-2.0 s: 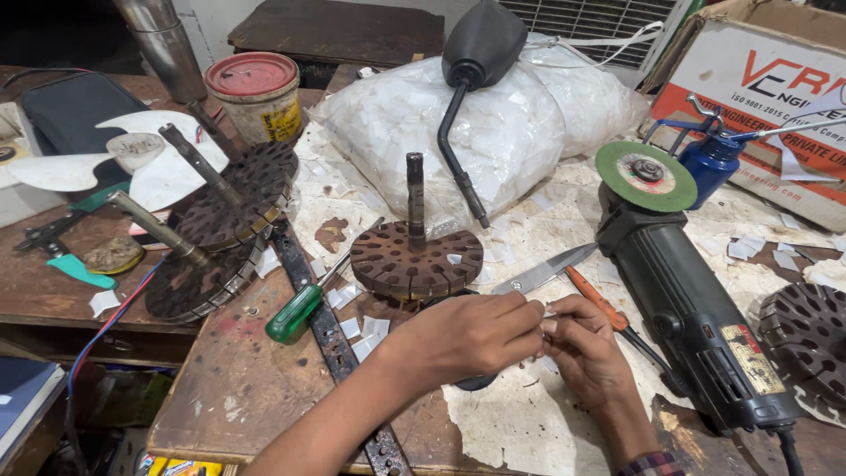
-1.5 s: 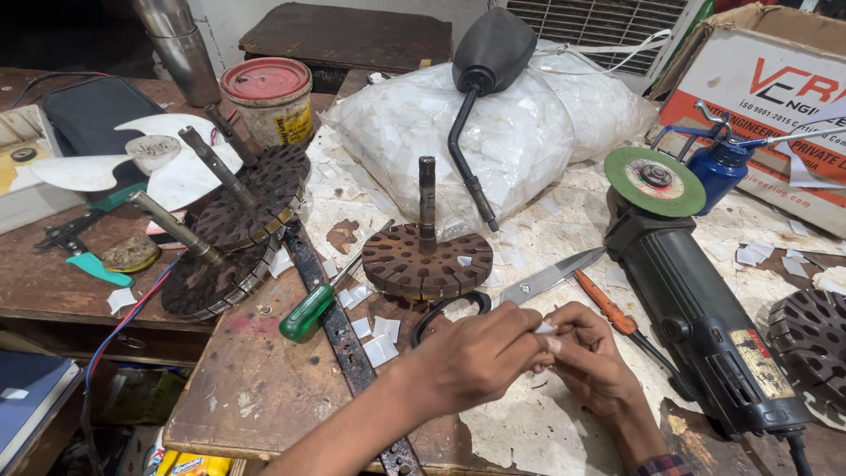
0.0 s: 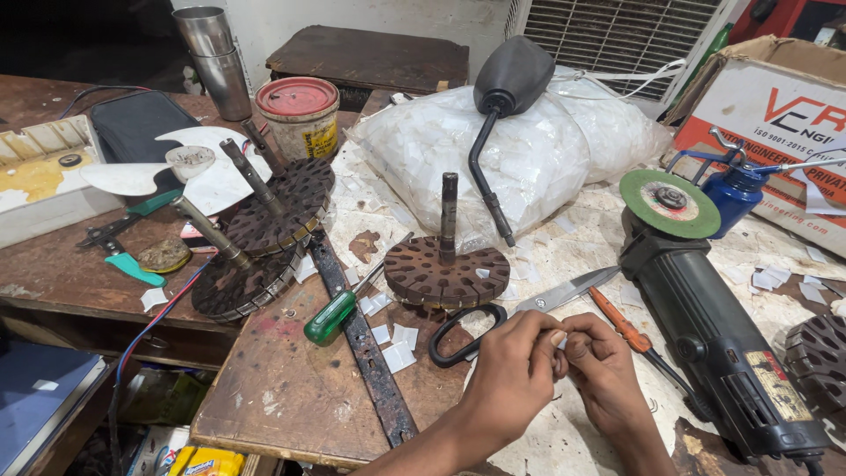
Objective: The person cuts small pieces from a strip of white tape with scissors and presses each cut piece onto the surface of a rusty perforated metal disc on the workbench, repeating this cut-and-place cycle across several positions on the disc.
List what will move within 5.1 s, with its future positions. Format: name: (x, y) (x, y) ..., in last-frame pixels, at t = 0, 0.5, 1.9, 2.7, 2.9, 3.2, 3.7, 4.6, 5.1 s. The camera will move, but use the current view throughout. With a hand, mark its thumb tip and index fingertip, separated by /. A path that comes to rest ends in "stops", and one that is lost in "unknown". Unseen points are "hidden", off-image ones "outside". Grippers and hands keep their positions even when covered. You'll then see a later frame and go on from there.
rusty perforated metal disc with shaft: (447, 270) (447, 270) (461, 270) (464, 276) (463, 278) (458, 274) (457, 270) (458, 274) (462, 275)
left hand: (557, 334)/(559, 335) (526, 306)/(528, 304) (464, 269)/(481, 264) (479, 292)/(499, 288) (470, 295)/(504, 281) (456, 302)/(491, 295) (462, 301)/(491, 296) (464, 317)/(486, 308) (475, 315)/(505, 316)
right hand: (572, 338)/(561, 332) (566, 344)/(545, 330) (547, 353)/(537, 348) (530, 303)/(514, 328) (517, 303)/(511, 326) (504, 304)/(499, 316) (503, 303)/(497, 312) (501, 310)/(498, 319) (506, 313)/(502, 318)

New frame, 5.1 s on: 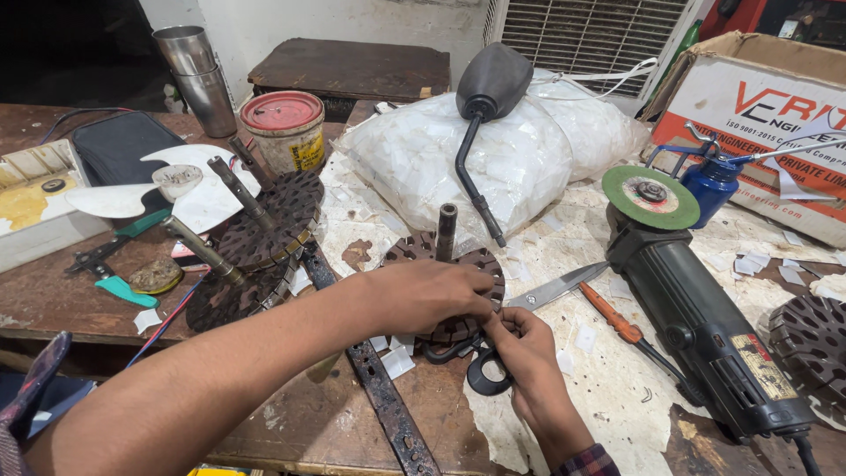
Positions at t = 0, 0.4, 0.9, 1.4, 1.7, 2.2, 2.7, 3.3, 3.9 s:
small white tape piece: hidden hidden hidden hidden hidden hidden (456, 307) (450, 301) (444, 294)
left hand: (455, 315)/(484, 314) (461, 314)/(475, 315) (468, 311)/(476, 315) (453, 315)/(476, 306) (447, 311)/(468, 307) (452, 315)/(464, 311) (444, 329)/(444, 303) (423, 332)/(446, 288) (427, 329)/(431, 279)

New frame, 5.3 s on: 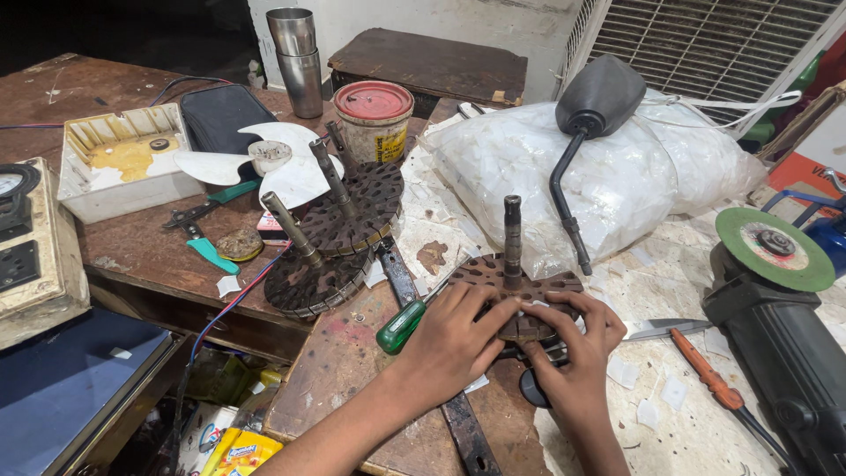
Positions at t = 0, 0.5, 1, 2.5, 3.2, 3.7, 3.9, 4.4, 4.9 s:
green-handled screwdriver: (419, 307) (419, 307) (419, 307) (489, 244) (505, 211) (516, 210) (515, 218) (518, 212) (524, 221)
left hand: (498, 346)/(510, 299) (493, 341)/(507, 300) (485, 363)/(490, 321) (497, 199)/(461, 221) (519, 167)/(515, 144) (525, 182)/(519, 155) (527, 189)/(519, 166) (528, 183)/(520, 154) (537, 192)/(530, 166)
right hand: (523, 348)/(526, 311) (539, 347)/(534, 308) (542, 344)/(573, 298) (528, 351)/(584, 292) (506, 351)/(571, 283) (504, 347)/(565, 282) (505, 354)/(568, 291) (507, 344)/(567, 283) (509, 349)/(571, 289)

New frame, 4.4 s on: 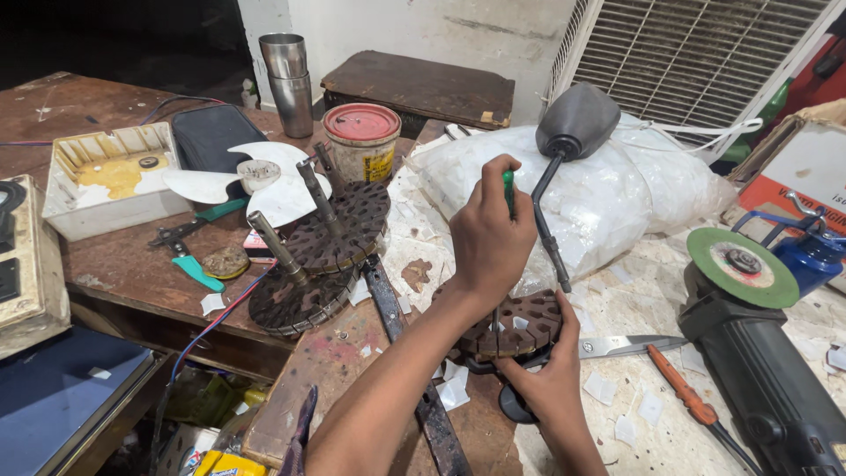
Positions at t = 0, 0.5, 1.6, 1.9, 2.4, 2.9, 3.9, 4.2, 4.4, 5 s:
green-handled screwdriver: (508, 218) (513, 226) (503, 197) (520, 202) (369, 276) (400, 280) (422, 296) stops
left hand: (517, 188)/(509, 158) (527, 197)/(519, 171) (528, 161)/(511, 133) (557, 197)/(545, 151) (399, 275)/(375, 255) (417, 322)/(414, 307) (417, 345)/(427, 308) (451, 346)/(458, 305) (459, 349)/(461, 317) (473, 355)/(474, 317)
right hand: (497, 357)/(558, 293) (498, 361)/(561, 299) (505, 360)/(550, 301) (508, 362)/(547, 302) (503, 360)/(543, 303) (503, 354)/(538, 302) (524, 346)/(539, 304) (536, 345)/(551, 302) (538, 342)/(555, 300) (543, 339)/(557, 299)

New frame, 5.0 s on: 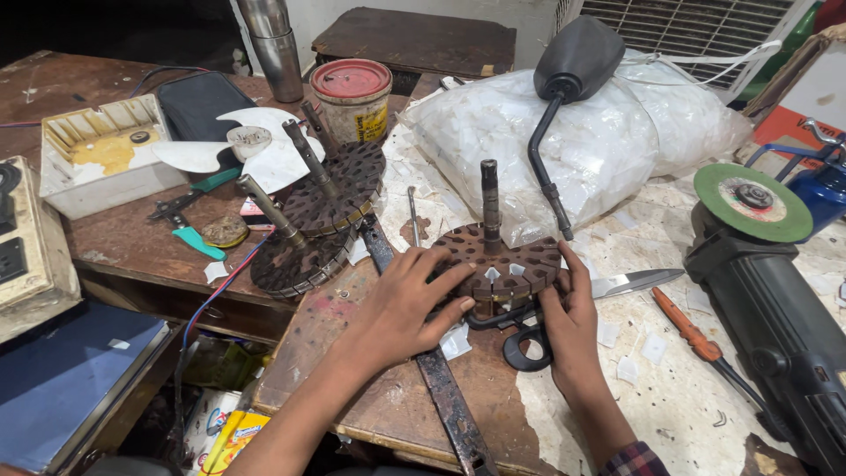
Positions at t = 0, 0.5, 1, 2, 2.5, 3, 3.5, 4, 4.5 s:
large black-handled scissors: (600, 287) (600, 287) (600, 287) (612, 281) (541, 296) (532, 308) (507, 328) (412, 275) (363, 175)
left hand: (469, 305)/(469, 265) (472, 306)/(479, 264) (466, 308)/(484, 261) (564, 355)/(526, 313) (526, 354)/(489, 330) (497, 412)/(498, 380) (445, 402)/(443, 378) (351, 369)/(346, 308) (408, 267)/(386, 252)
right hand: (545, 286)/(560, 244) (552, 286)/(563, 245) (552, 282)/(563, 242) (581, 265)/(570, 246) (573, 268)/(563, 238) (592, 271)/(592, 244) (592, 276)/(596, 244) (604, 273)/(656, 231) (548, 270)/(560, 230)

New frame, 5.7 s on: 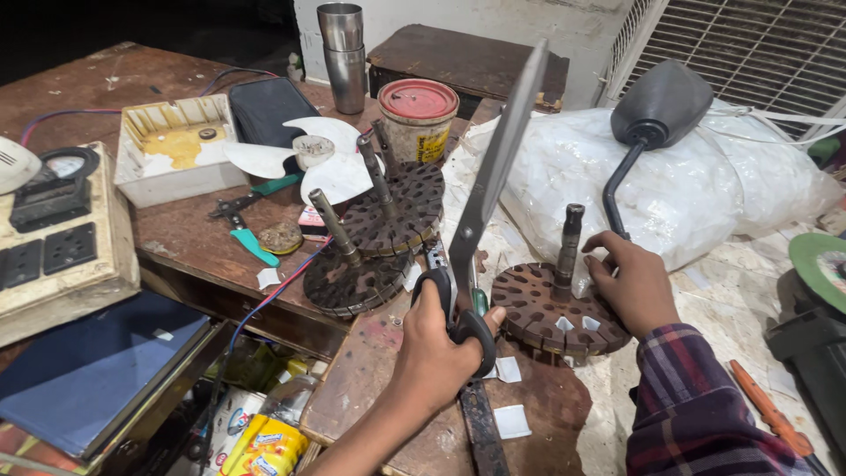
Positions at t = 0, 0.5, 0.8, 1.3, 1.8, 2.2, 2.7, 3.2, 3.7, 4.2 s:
rusty perforated metal disc with shaft: (560, 304) (560, 304) (560, 304) (560, 304) (568, 308) (570, 308) (564, 307) (574, 313) (573, 318) (576, 320)
large black-handled scissors: (467, 235) (430, 232) (428, 231) (410, 239) (403, 232) (404, 231) (394, 230) (368, 228) (374, 230) (360, 239)
left hand: (502, 312)/(461, 309) (488, 308)/(451, 313) (488, 312)/(450, 316) (484, 315)/(443, 310) (479, 307)/(445, 310) (483, 307)/(446, 309) (471, 301)/(442, 307) (451, 288)/(429, 300) (449, 284)/(431, 300) (439, 290)/(424, 306)
right hand: (589, 262)/(589, 249) (589, 264)/(596, 254) (598, 271)/(597, 255) (612, 288)/(606, 262) (621, 288)/(610, 265) (620, 292)/(611, 266) (610, 290)/(597, 261) (612, 295)/(603, 273) (615, 300)/(610, 283) (664, 300)/(668, 302)

